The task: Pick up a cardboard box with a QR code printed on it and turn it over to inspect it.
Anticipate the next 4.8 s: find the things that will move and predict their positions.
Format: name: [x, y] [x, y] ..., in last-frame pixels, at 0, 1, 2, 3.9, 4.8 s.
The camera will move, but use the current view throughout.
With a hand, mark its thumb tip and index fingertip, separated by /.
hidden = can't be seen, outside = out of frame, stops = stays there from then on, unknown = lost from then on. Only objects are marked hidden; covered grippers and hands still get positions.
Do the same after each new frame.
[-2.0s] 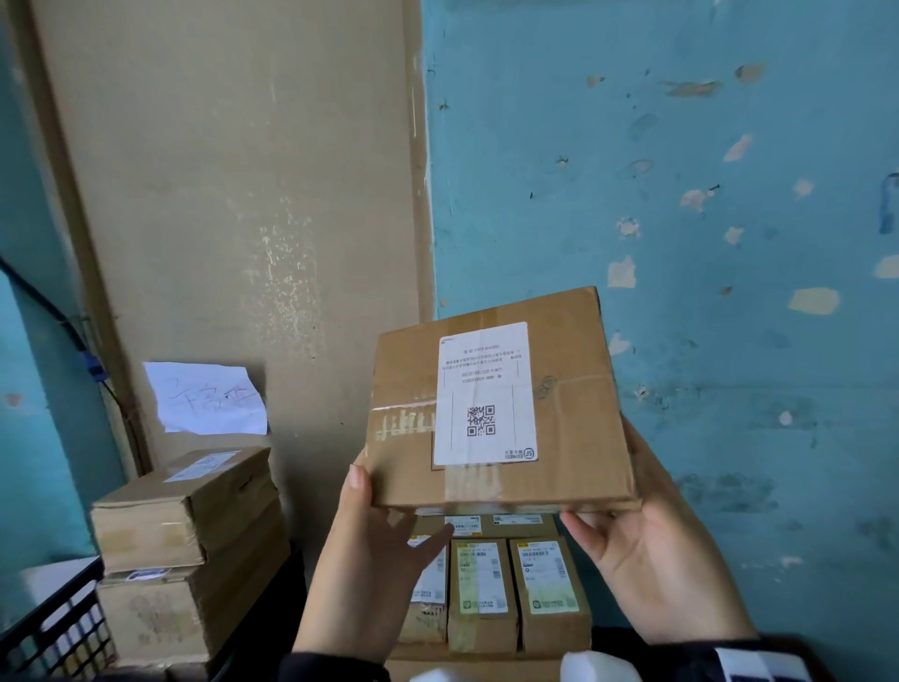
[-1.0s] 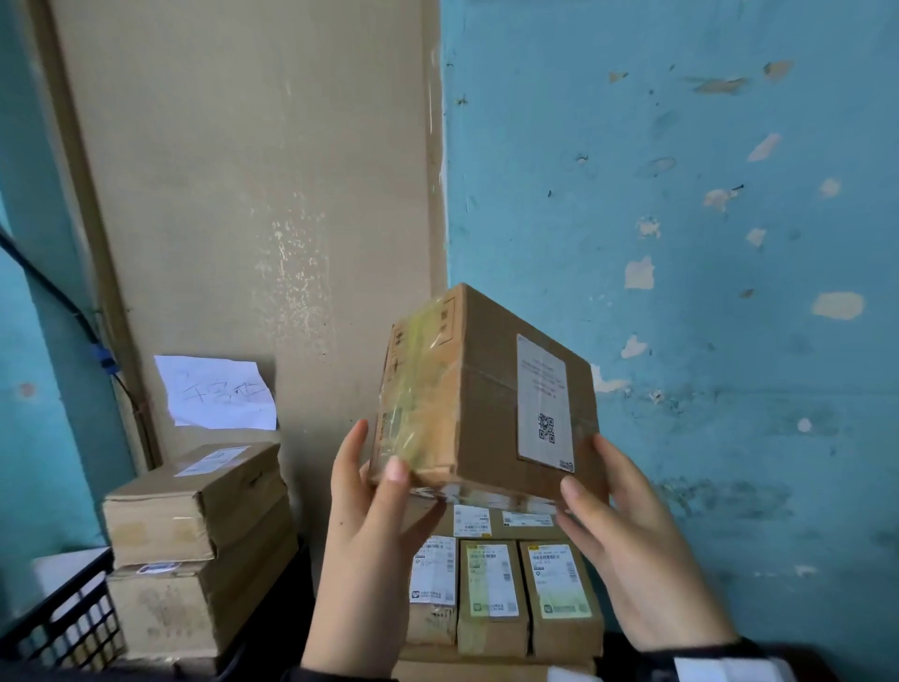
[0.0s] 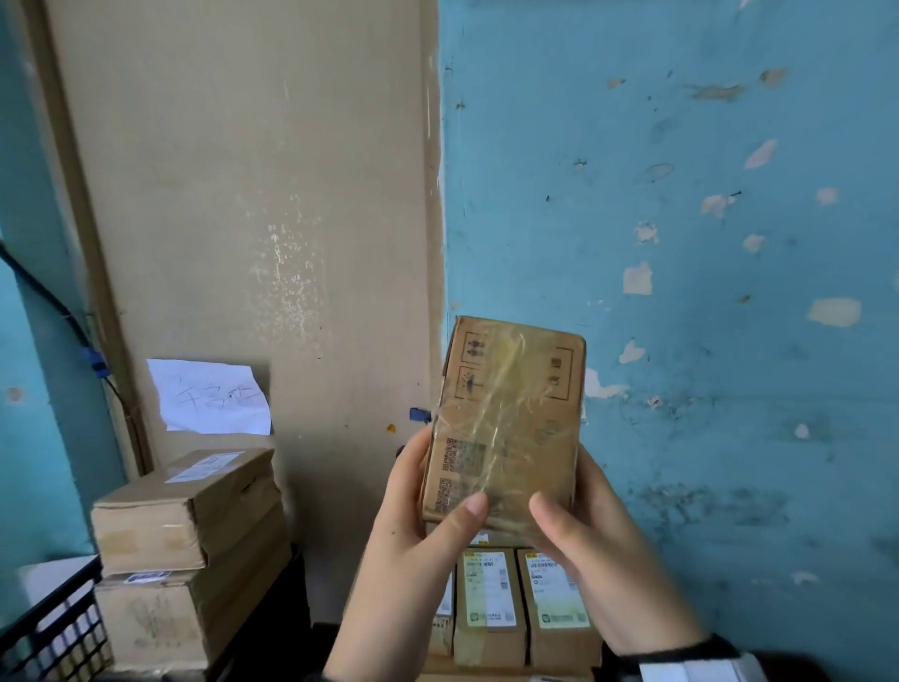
cardboard box with QR code: [506, 426] [497, 408] [417, 414] hidden outside
left hand: [495, 514]/[465, 428] [441, 451]/[425, 408] [316, 466]/[310, 429] unknown
right hand: [529, 517]/[518, 426] [590, 473]/[559, 454] [472, 489]/[460, 434] unknown

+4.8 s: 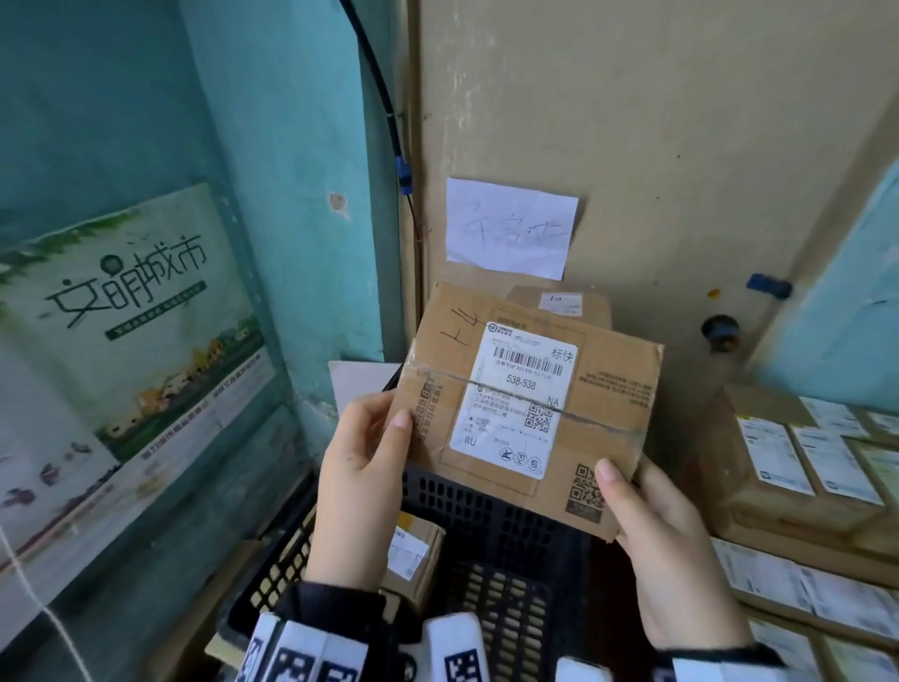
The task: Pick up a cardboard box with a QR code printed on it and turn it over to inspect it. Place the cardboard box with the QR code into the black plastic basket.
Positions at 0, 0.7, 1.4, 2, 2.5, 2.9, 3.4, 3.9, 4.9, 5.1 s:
cardboard box with QR code: [525, 408] [486, 518] [490, 579] stops
left hand: [399, 414]/[416, 405] [415, 511]/[421, 484] [436, 577]/[427, 550] [454, 581]/[438, 566] [459, 598]/[438, 577] [454, 592]/[441, 575] [442, 522]/[436, 494] [641, 435]/[632, 376] outside outside
right hand: [594, 469]/[579, 446] [529, 547]/[528, 530] [514, 594]/[526, 594] [512, 600]/[519, 602] [505, 609]/[510, 596] [508, 597]/[503, 586] [508, 519]/[522, 510] [794, 446]/[791, 408] outside outside

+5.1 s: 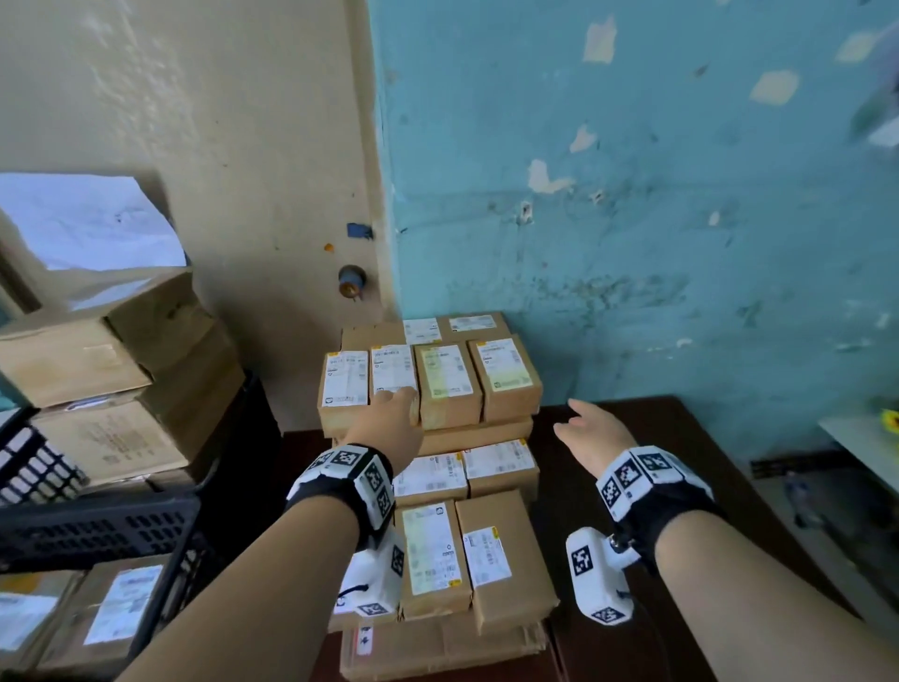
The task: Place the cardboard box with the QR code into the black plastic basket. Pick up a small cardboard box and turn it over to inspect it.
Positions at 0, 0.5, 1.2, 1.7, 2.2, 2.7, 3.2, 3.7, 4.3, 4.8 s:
small cardboard box with green-white label: [506, 374] [506, 374] [506, 374] [506, 374] [504, 368] [525, 342] [532, 233] outside outside outside
left hand: [400, 424]/[411, 385] [414, 420]/[416, 390] [436, 442]/[432, 411] [484, 365]/[479, 348] [494, 376]/[489, 356] [507, 355]/[506, 327] [498, 259]/[476, 218] outside outside [476, 6]/outside
right hand: [558, 425]/[570, 401] [527, 410]/[532, 392] [534, 417]/[534, 402] [535, 366]/[549, 353] [522, 381]/[525, 368] [539, 365]/[548, 344] [546, 275]/[570, 232] outside outside [627, 18]/outside

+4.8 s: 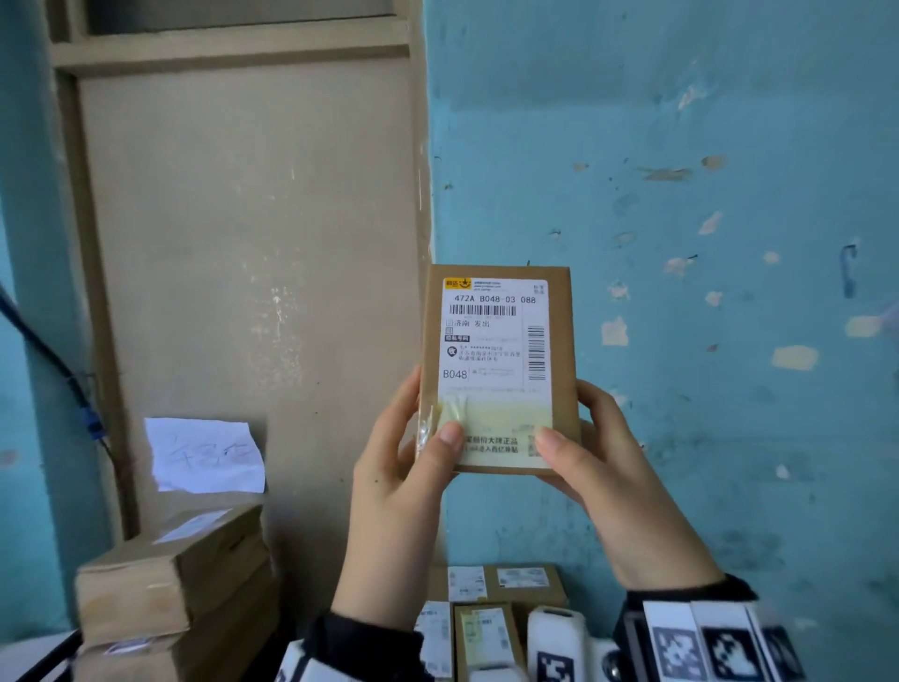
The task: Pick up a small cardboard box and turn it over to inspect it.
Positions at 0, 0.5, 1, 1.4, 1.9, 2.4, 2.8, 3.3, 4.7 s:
small cardboard box with green-white label: [499, 368] [477, 373] [497, 394] [506, 397] [492, 379] [482, 354] [483, 358] [486, 375] [488, 387]
left hand: [457, 434]/[439, 372] [420, 433]/[427, 388] [466, 450]/[447, 395] [502, 478]/[472, 405] [474, 457]/[478, 403] [458, 417]/[447, 372] [411, 428]/[434, 372] [474, 430]/[441, 399] [424, 439]/[439, 404]
right hand: [550, 456]/[543, 385] [565, 462]/[545, 385] [532, 463]/[527, 416] [536, 480]/[514, 397] [529, 458]/[513, 388] [560, 435]/[532, 363] [554, 420]/[551, 375] [611, 455]/[574, 372] [541, 459]/[574, 394]

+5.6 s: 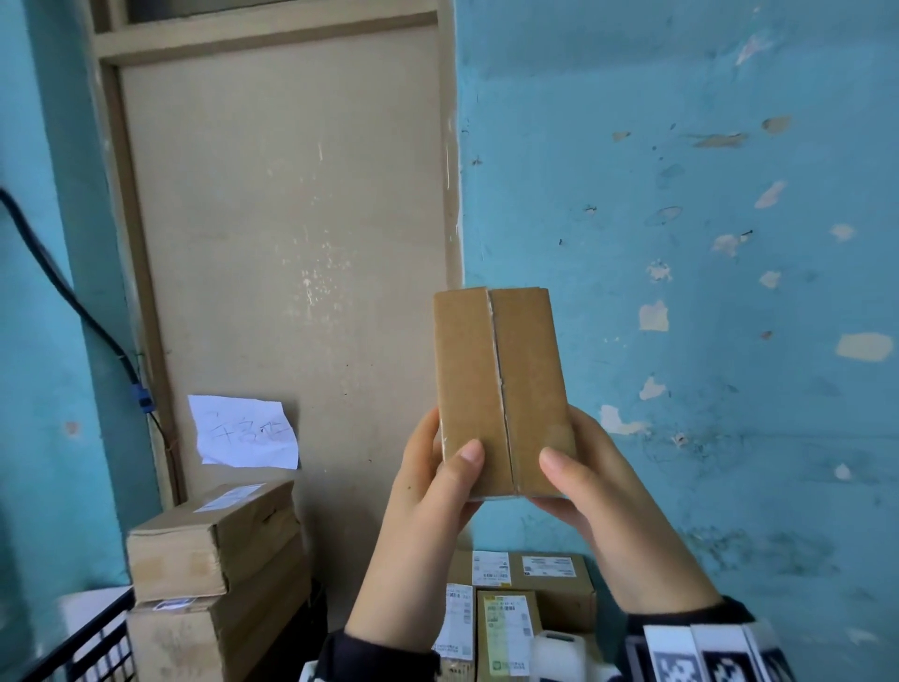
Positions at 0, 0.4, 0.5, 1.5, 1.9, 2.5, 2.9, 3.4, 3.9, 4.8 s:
small cardboard box with green-white label: [501, 392] [501, 398] [510, 405] [518, 424] [521, 430] [515, 425] [512, 431] [517, 412] [501, 479] [519, 447]
left hand: [482, 458]/[489, 416] [475, 448]/[479, 413] [457, 447]/[480, 415] [518, 464]/[483, 424] [508, 484]/[485, 434] [492, 489]/[449, 411] [488, 509]/[469, 438] [512, 517]/[458, 422] [469, 477]/[459, 451] [478, 502]/[471, 454]
right hand: [537, 469]/[522, 401] [537, 439]/[516, 412] [561, 411]/[526, 428] [528, 464]/[543, 433] [531, 473]/[540, 442] [551, 500]/[529, 438] [557, 480]/[545, 417] [585, 438]/[543, 426] [533, 508]/[530, 433] [587, 481]/[533, 446]

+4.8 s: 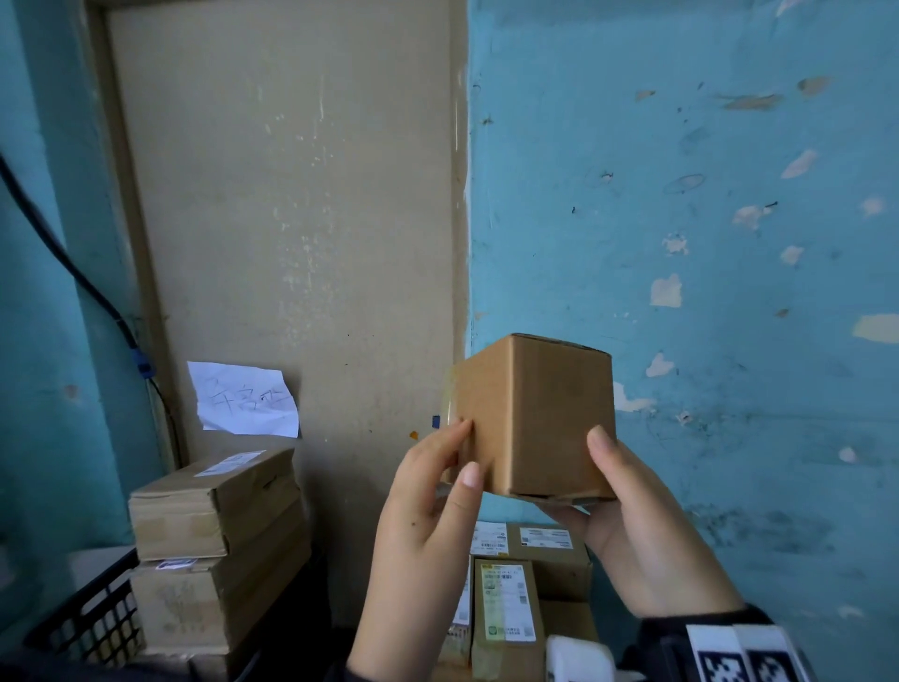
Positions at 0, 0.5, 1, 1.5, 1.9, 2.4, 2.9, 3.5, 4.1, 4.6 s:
small cardboard box with green-white label: [531, 418] [499, 421] [499, 431] [482, 408] [465, 412] [465, 443] [621, 453] outside outside outside
left hand: [486, 473]/[479, 424] [472, 490]/[444, 411] [497, 525]/[408, 410] [458, 483]/[419, 402] [431, 477]/[411, 409] [431, 512]/[423, 448] [592, 514]/[557, 450] outside/[856, 478] outside outside
right hand: [606, 454]/[543, 418] [541, 456]/[537, 420] [546, 468]/[530, 425] [541, 474]/[533, 417] [521, 483]/[514, 427] [519, 521]/[514, 460] [676, 529]/[684, 471] outside outside outside

